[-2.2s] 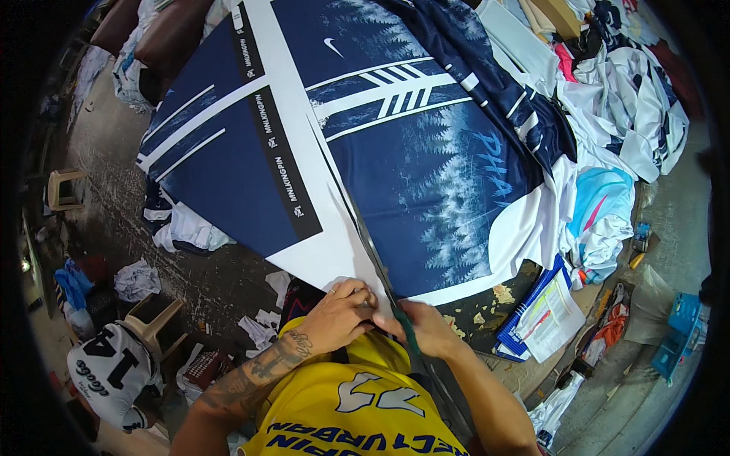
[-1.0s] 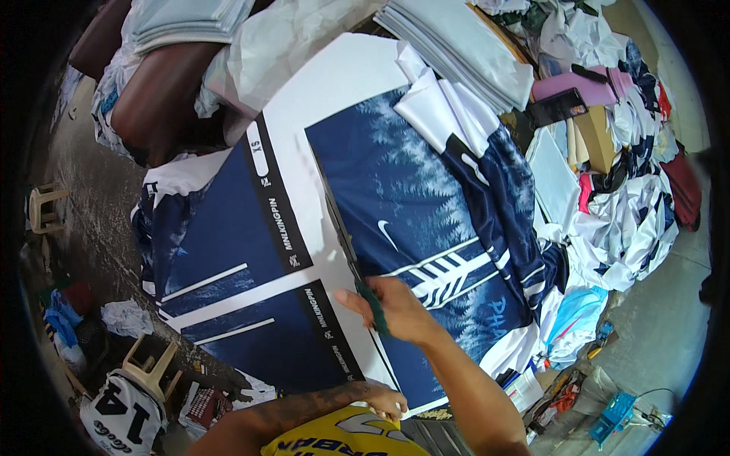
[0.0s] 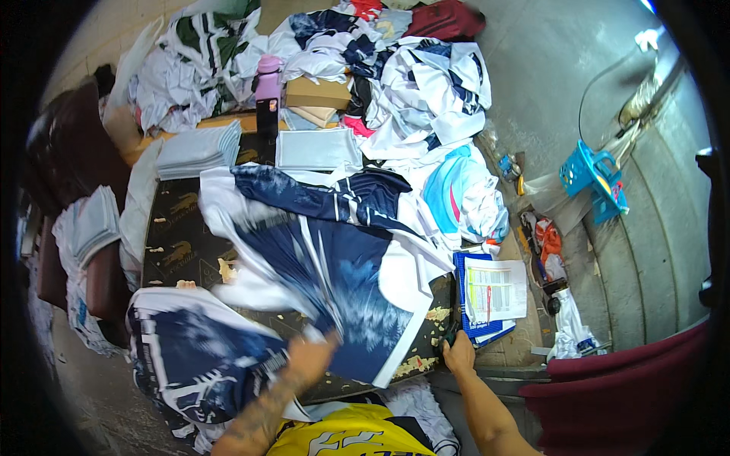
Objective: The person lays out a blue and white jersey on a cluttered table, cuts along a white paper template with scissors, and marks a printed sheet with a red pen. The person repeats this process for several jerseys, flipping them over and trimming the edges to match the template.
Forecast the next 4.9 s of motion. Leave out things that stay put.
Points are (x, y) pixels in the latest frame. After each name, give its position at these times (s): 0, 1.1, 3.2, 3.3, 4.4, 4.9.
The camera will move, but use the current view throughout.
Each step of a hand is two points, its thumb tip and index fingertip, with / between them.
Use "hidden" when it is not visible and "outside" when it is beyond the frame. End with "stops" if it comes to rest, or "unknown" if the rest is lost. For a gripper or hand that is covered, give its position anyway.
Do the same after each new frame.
navy and white printed jersey fabric: (331, 256) (440, 88) stops
navy and white printed jersey fabric: hidden (240, 375) (280, 280) (278, 280) (318, 273) (318, 273)
left hand: (322, 347)/(312, 331) (204, 249)/(178, 218) (199, 377)/(166, 369) (199, 378)/(166, 370) (452, 322)/(458, 300) (451, 327)/(457, 304)
right hand: (439, 340)/(452, 335) (351, 356)/(334, 334) (374, 350)/(381, 316) (375, 352)/(381, 318) (482, 311)/(484, 313) (476, 297)/(477, 294)

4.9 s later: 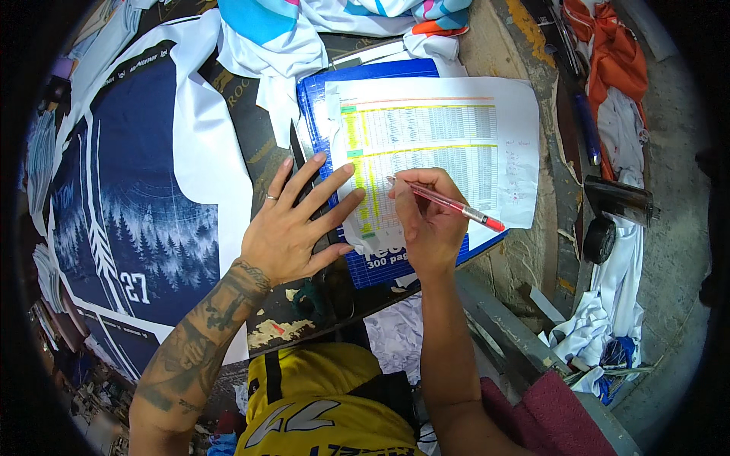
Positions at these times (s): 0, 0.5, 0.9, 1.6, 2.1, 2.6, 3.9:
red pen: (448, 203) (447, 219) (450, 228) (451, 241) (452, 239) (452, 238) (441, 263)
right hand: (397, 185)/(399, 176) (391, 198)/(392, 194) (395, 210)/(395, 201) (398, 223)/(399, 217) (400, 221)/(401, 214) (396, 220)/(398, 215) (395, 238)/(397, 230)

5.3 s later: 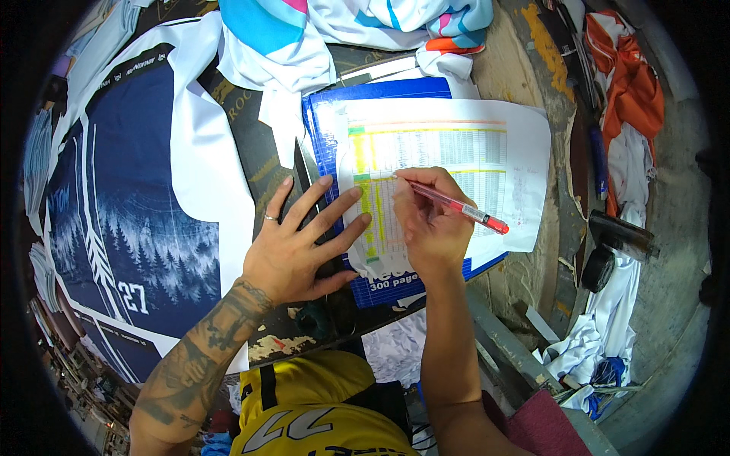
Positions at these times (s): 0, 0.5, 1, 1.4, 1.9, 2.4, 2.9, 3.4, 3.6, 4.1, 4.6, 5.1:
red pen: (453, 204) (454, 182) (446, 173) (482, 237) (491, 223) (435, 174) (400, 213) (337, 282) (368, 251) (424, 194) (474, 241) (454, 169)
navy and white printed jersey fabric: (123, 234) (123, 234) (123, 234) (123, 234) (123, 234) (123, 234) (135, 251) (137, 264) (138, 277) (132, 265) stops
left hand: (346, 274)/(365, 220) (347, 276)/(367, 221) (350, 275)/(368, 221) (365, 277)/(376, 217) (402, 244)/(398, 202) (195, 266)/(154, 243) (170, 337)/(145, 334) (151, 352)/(134, 355) (142, 317)/(117, 307) (353, 264)/(350, 175) (353, 259)/(362, 183) unknown
right hand: (396, 189)/(399, 179) (400, 172)/(399, 165) (394, 163)/(395, 155) (431, 221)/(432, 234) (456, 189)/(456, 205) (443, 174)/(467, 188) (206, 298)/(196, 254) (230, 340)/(227, 303) (230, 328)/(220, 294) (412, 217)/(432, 223) (412, 191)/(417, 180) (395, 162)/(392, 158)

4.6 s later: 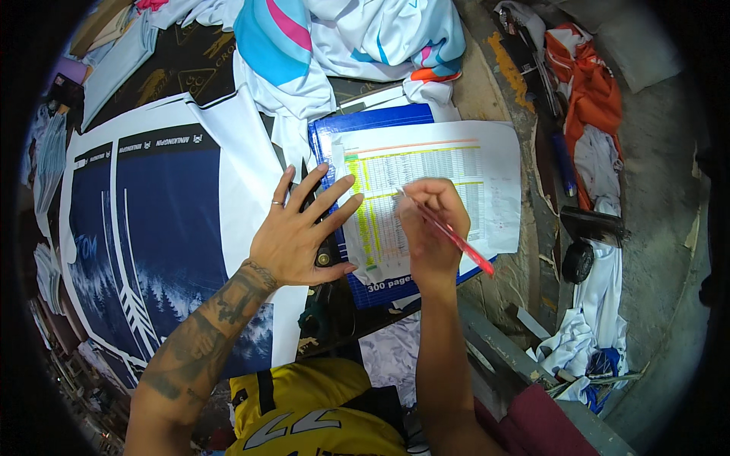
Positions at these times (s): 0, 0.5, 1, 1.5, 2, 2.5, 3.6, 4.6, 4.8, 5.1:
green-handled scissors: (323, 262) (323, 262) (323, 262) (323, 262) (323, 262) (323, 262) hidden (377, 397) (311, 382) (286, 370)
red pen: (449, 234) (434, 182) (462, 194) (433, 195) (426, 223) (449, 215) stops
navy and white printed jersey fabric: (143, 268) (143, 268) (143, 268) (143, 268) (143, 268) (151, 275) (143, 253) (134, 262) (132, 276) (143, 280)
right hand: (401, 201)/(405, 191) (387, 178)/(384, 175) (406, 182)/(406, 174) (386, 185)/(385, 183) (416, 251)/(433, 260) (218, 315)/(208, 274) (241, 280)/(244, 238) (377, 397)/(391, 377) (338, 405)/(353, 372) (322, 399)/(352, 374)

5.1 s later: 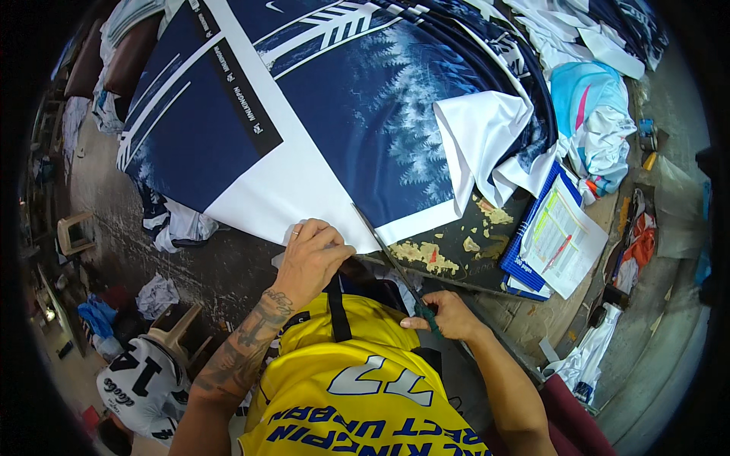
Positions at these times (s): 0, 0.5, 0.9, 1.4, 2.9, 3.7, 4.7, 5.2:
green-handled scissors: (403, 278) (366, 226) (324, 161) (267, 77) (549, 207) hidden hidden hidden
navy and white printed jersey fabric: (325, 91) (325, 81) (334, 87) (348, 97) (382, 88) (615, 40) (604, 8) (604, 8)
navy and white printed jersey fabric: hidden hidden hidden hidden hidden (212, 149) (284, 77) (307, 58)
left hand: (343, 260)/(348, 255) (351, 270)/(354, 264) (350, 279)/(355, 271) (357, 269)/(367, 267) (326, 83)/(311, 80) (195, 139)/(196, 134) (246, 17)/(225, 2) outside
right hand: (398, 325)/(424, 319) (364, 280)/(395, 283) (320, 215)/(362, 224) (260, 128)/(305, 155) (518, 232)/(532, 237) (513, 54)/(553, 29) (404, 113)/(441, 84) (455, 130)/(483, 103)

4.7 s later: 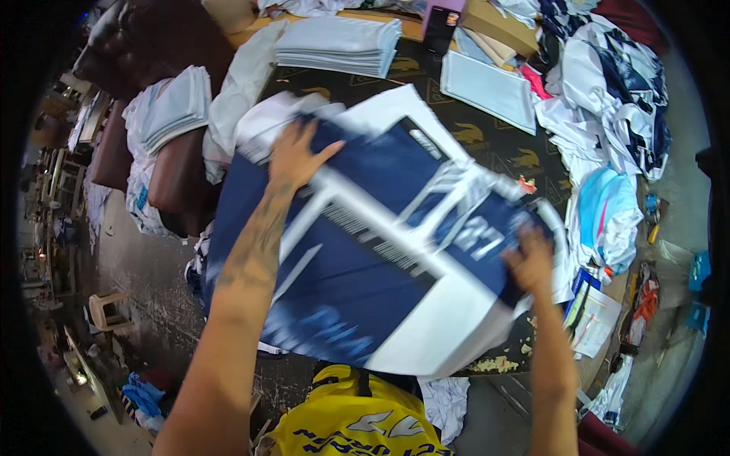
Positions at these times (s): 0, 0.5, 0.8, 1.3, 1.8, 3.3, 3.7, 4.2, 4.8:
green-handled scissors: hidden hidden (574, 320) (579, 317) (573, 320) (429, 339) (373, 293) (301, 231) (293, 220)
navy and white printed jersey fabric: (382, 239) (388, 206) (396, 196) (408, 218) (421, 235) (388, 229) (386, 223) (398, 218) (337, 202)
left hand: (323, 161)/(291, 133) (358, 107)/(326, 79) (286, 202)/(254, 179) (435, 349)/(442, 320) (439, 363)/(437, 360) (446, 385)/(448, 376) (444, 383)/(452, 372) (457, 368)/(466, 367) (231, 191)/(218, 186)
right hand: (482, 266)/(503, 230) (508, 256)/(528, 227) (512, 328)/(541, 314) (548, 329)/(565, 320) (560, 321)/(560, 323) (433, 362)/(459, 356) (382, 324)/(410, 323) (318, 269)/(361, 279) (315, 243)/(344, 252)

